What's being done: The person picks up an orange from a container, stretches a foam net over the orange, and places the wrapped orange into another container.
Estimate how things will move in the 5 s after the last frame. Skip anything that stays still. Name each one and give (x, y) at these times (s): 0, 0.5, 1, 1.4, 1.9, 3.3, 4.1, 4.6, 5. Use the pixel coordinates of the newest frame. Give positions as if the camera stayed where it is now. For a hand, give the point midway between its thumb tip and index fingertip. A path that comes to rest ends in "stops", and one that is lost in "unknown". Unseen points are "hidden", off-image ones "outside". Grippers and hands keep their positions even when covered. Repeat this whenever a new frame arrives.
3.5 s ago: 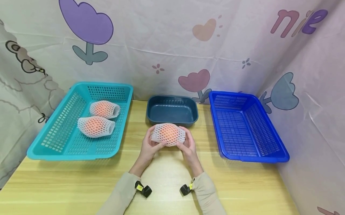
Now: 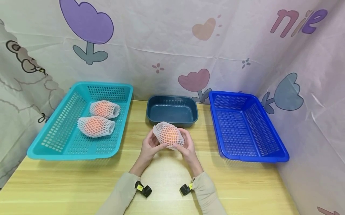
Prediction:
orange wrapped in white foam net: (169, 136) (169, 135) (168, 135) (168, 137) (168, 138) (168, 139) (170, 135) (174, 137) (175, 133)
left hand: (159, 136) (161, 136) (160, 137) (161, 139) (160, 138) (160, 138) (163, 137) (168, 139) (165, 130)
right hand: (172, 137) (173, 139) (173, 141) (176, 137) (176, 139) (173, 138) (173, 135) (175, 134) (178, 131)

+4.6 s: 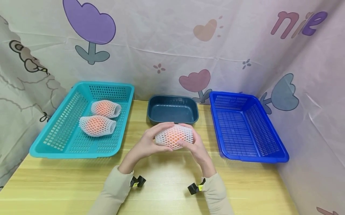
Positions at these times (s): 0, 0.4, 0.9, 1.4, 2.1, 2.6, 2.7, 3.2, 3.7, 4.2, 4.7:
left hand: (169, 139) (166, 130) (167, 133) (167, 134) (169, 133) (168, 135) (168, 136) (168, 134) (167, 132) (167, 135) (167, 135)

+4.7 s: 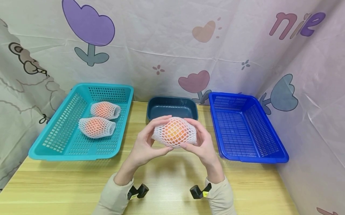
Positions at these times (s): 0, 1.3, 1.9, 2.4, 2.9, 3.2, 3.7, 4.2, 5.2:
left hand: (166, 136) (166, 136) (167, 135) (166, 136) (166, 137) (163, 131) (168, 131) stops

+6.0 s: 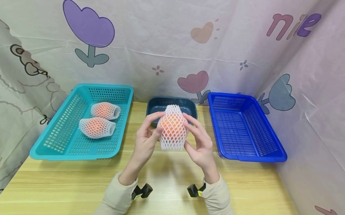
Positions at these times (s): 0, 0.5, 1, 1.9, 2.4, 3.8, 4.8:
left hand: (159, 120) (159, 125) (161, 125) (162, 124) (167, 129) (168, 130) (168, 135)
right hand: (179, 133) (183, 128) (184, 126) (184, 125) (184, 126) (177, 128) (178, 129)

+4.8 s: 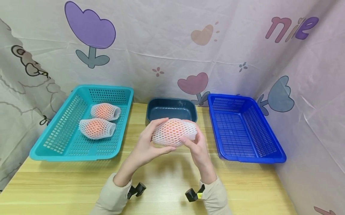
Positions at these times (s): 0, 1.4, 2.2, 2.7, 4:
orange wrapped in white foam net: (174, 132) (127, 131) (87, 136) (84, 142) (86, 145)
left hand: (168, 135) (107, 129) (75, 129) (73, 133) (86, 132)
right hand: (178, 130) (130, 126) (87, 130) (80, 136) (79, 137)

